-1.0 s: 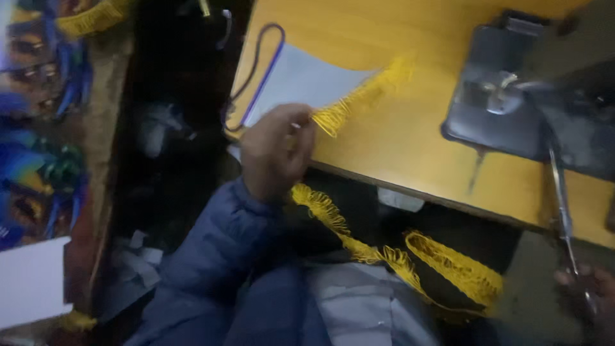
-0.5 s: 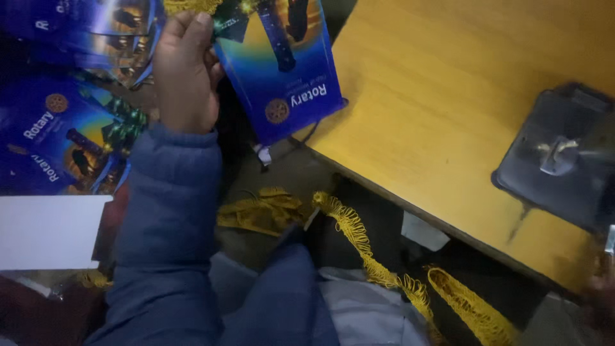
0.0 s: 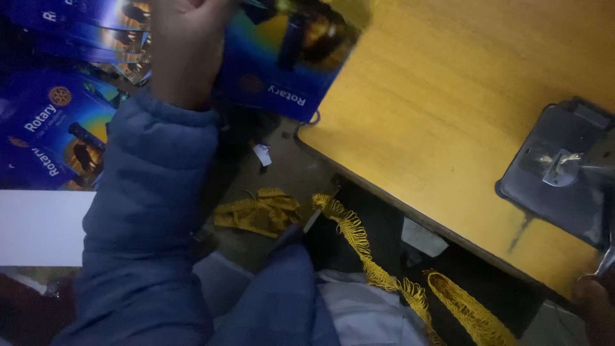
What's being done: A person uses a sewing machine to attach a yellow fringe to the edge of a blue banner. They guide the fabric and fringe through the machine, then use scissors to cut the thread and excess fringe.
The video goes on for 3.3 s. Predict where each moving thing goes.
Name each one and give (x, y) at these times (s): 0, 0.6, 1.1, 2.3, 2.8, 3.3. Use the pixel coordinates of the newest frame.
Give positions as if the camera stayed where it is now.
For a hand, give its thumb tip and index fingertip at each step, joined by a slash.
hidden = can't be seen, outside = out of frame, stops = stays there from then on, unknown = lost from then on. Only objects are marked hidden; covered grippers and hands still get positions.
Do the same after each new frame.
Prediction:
blue Rotary banner with yellow fringe: (288, 53) (359, 128) (384, 92) outside outside outside
metal scissors: (607, 259) (594, 259) (594, 259) hidden hidden hidden
left hand: outside (385, 99)/(406, 73) (306, 121)/(340, 131) (228, 9)/outside unknown
right hand: (607, 289)/(600, 306) (391, 127)/(408, 131) (399, 98)/(413, 123) (358, 154)/(357, 152) (353, 157)/(352, 156) (353, 161)/(353, 160)

